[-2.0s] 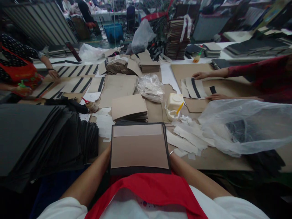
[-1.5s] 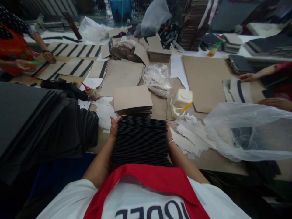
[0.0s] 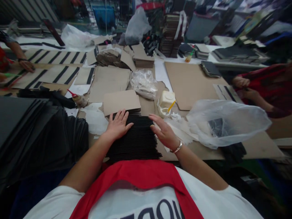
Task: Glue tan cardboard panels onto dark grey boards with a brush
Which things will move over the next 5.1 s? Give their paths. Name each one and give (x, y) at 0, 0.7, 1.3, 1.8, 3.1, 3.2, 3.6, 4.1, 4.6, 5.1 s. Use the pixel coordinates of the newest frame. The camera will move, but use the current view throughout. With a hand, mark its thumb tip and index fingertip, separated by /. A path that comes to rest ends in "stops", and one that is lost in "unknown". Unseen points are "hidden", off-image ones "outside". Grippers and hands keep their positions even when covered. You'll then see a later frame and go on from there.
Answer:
left hand: (132, 122)/(128, 112) (144, 126)/(143, 116) unknown
right hand: (150, 126)/(147, 118) (155, 116)/(151, 115) (155, 116)/(152, 114) (153, 116)/(151, 112) (154, 119)/(151, 114) (154, 120)/(151, 114) (154, 119)/(151, 114) (155, 121)/(151, 114) (155, 122)/(152, 114) (155, 126)/(152, 113)

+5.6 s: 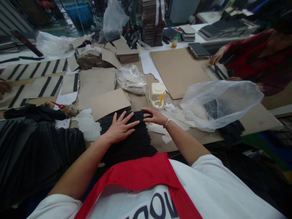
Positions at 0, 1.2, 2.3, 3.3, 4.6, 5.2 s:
right hand: (144, 121)/(140, 110) (146, 127)/(142, 110) (146, 125)/(146, 116) (147, 129)/(149, 129) (148, 132)/(149, 132) (149, 135)/(150, 134)

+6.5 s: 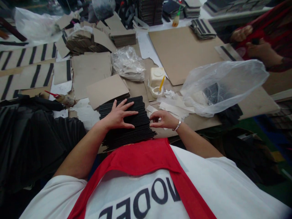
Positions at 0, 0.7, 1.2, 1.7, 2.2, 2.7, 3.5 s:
right hand: (150, 126)/(151, 122) (150, 127)/(151, 123) (152, 130)/(152, 124) (154, 132)/(152, 124) (157, 132)/(156, 123) (158, 135)/(156, 134) (156, 138)/(155, 138)

